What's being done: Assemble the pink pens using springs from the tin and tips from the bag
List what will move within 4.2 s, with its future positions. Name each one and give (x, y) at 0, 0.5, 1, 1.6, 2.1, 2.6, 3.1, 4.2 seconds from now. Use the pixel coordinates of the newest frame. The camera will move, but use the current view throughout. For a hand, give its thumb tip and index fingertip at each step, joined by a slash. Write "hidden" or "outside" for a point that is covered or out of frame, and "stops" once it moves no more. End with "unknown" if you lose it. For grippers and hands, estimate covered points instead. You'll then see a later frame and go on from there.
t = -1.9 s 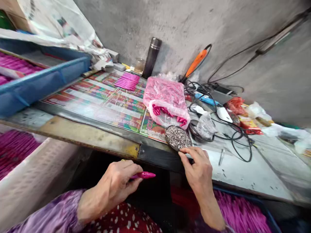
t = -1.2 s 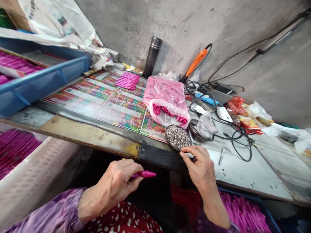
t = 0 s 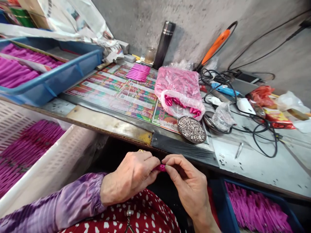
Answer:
pink pen with tip: (161, 168) (160, 168) (161, 165) (161, 162) (160, 161) (159, 162) (156, 164) (158, 150)
left hand: (159, 166)/(157, 170) (157, 166)/(154, 172) (153, 166)/(154, 174) (155, 160)/(157, 163) (154, 160)/(156, 163) (153, 163)/(156, 165) (155, 165)/(156, 166) (153, 150)/(152, 151)
right hand: (167, 164)/(166, 168) (166, 165)/(164, 170) (165, 170)/(158, 165) (197, 145)/(195, 142) (196, 142)/(193, 139) (195, 141)/(193, 143) (166, 162)/(163, 165) (171, 158)/(168, 153)

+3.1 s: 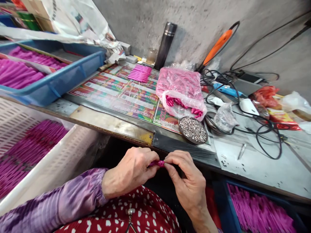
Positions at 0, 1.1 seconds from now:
pink pen with tip: (157, 164) (159, 150)
left hand: (156, 164)/(157, 166) (154, 150)/(153, 151)
right hand: (167, 162)/(164, 165) (172, 158)/(169, 153)

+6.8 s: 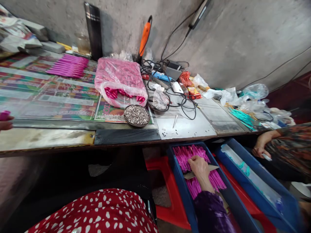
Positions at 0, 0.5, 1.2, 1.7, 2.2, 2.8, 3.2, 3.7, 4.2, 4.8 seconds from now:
pink pen barrel: hidden (58, 145) (93, 164) (94, 163) (93, 163) (95, 130) (96, 104) (102, 119) (104, 127) (103, 121)
pink pen barrel: hidden (173, 151) (98, 163) (97, 163) (96, 163) (97, 130) (99, 104) (105, 120) (107, 128) (106, 122)
right hand: (188, 157)/(191, 162) (171, 150)/(171, 151) (96, 159)/(96, 148) (96, 159)/(95, 149) (94, 160)/(94, 148) (95, 128)/(97, 116) (92, 100)/(97, 94) (104, 117)/(104, 107) (107, 127)/(108, 116) (106, 120)/(104, 109)

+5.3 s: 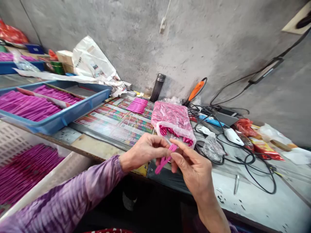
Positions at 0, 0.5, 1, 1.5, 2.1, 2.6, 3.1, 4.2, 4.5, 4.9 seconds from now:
pink pen barrel: (164, 159) (166, 168) (155, 167) (148, 165) (146, 166) (147, 174) (147, 189) (144, 198) stops
pink pen barrel: (167, 160) (167, 170) (156, 169) (148, 166) (146, 168) (148, 176) (148, 192) (144, 200) stops
magenta pen tip: hidden hidden hidden hidden (164, 130) (174, 164) (172, 189) (164, 198) (162, 197) (156, 198)
left hand: (178, 153)/(170, 156) (170, 176)/(169, 172) (158, 171)/(160, 172) (150, 166)/(153, 168) (147, 167)/(151, 169) (150, 176)/(152, 179) (148, 191)/(153, 192) (145, 200)/(150, 200) (146, 199)/(150, 201) (145, 197)/(148, 203)
right hand: (170, 152)/(167, 142) (167, 168)/(166, 168) (165, 159)/(163, 163) (168, 133)/(164, 133) (168, 135)/(167, 135) (166, 165)/(170, 164) (164, 188)/(165, 186) (161, 195)/(158, 198) (159, 192)/(156, 192) (158, 192)/(155, 196)

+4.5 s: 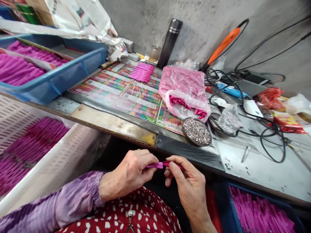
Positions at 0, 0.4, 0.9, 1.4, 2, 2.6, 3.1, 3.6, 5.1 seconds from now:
pink pen barrel: (153, 165) (154, 166) (150, 169) (151, 175) (150, 177) (151, 176) (159, 167) (158, 154) (158, 162)
magenta pen tip: (171, 164) (165, 165) (162, 168) (160, 175) (160, 176) (161, 177) (167, 168) (166, 154) (167, 163)
left hand: (154, 166)/(159, 167) (153, 164)/(157, 169) (152, 169)/(156, 171) (153, 175)/(156, 176) (155, 177)/(155, 177) (155, 177)/(156, 176) (158, 166)/(161, 168) (159, 152)/(161, 155) (158, 162)/(159, 165)
right hand: (169, 161)/(165, 161) (167, 160)/(163, 163) (160, 170)/(159, 165) (158, 176)/(156, 175) (158, 178)/(156, 176) (160, 179)/(158, 174) (173, 169)/(171, 160) (201, 145)/(202, 141) (183, 154)/(182, 159)

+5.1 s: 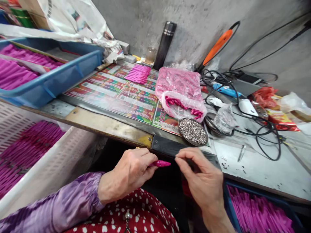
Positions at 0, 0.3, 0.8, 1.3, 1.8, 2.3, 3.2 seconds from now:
magenta pen tip: (163, 164) (162, 167) (160, 167) (163, 163) (165, 159) (161, 157) (160, 164)
left hand: (154, 164)/(156, 167) (156, 165)/(157, 169) (156, 165)/(155, 170) (153, 165)/(153, 173) (156, 158)/(158, 161) (152, 157)/(155, 159) (155, 165)/(157, 166)
right hand: (179, 155)/(178, 160) (166, 162)/(165, 167) (165, 163)/(163, 168) (162, 171)/(157, 165) (192, 148)/(191, 144) (194, 143)/(192, 139) (166, 163)/(164, 166)

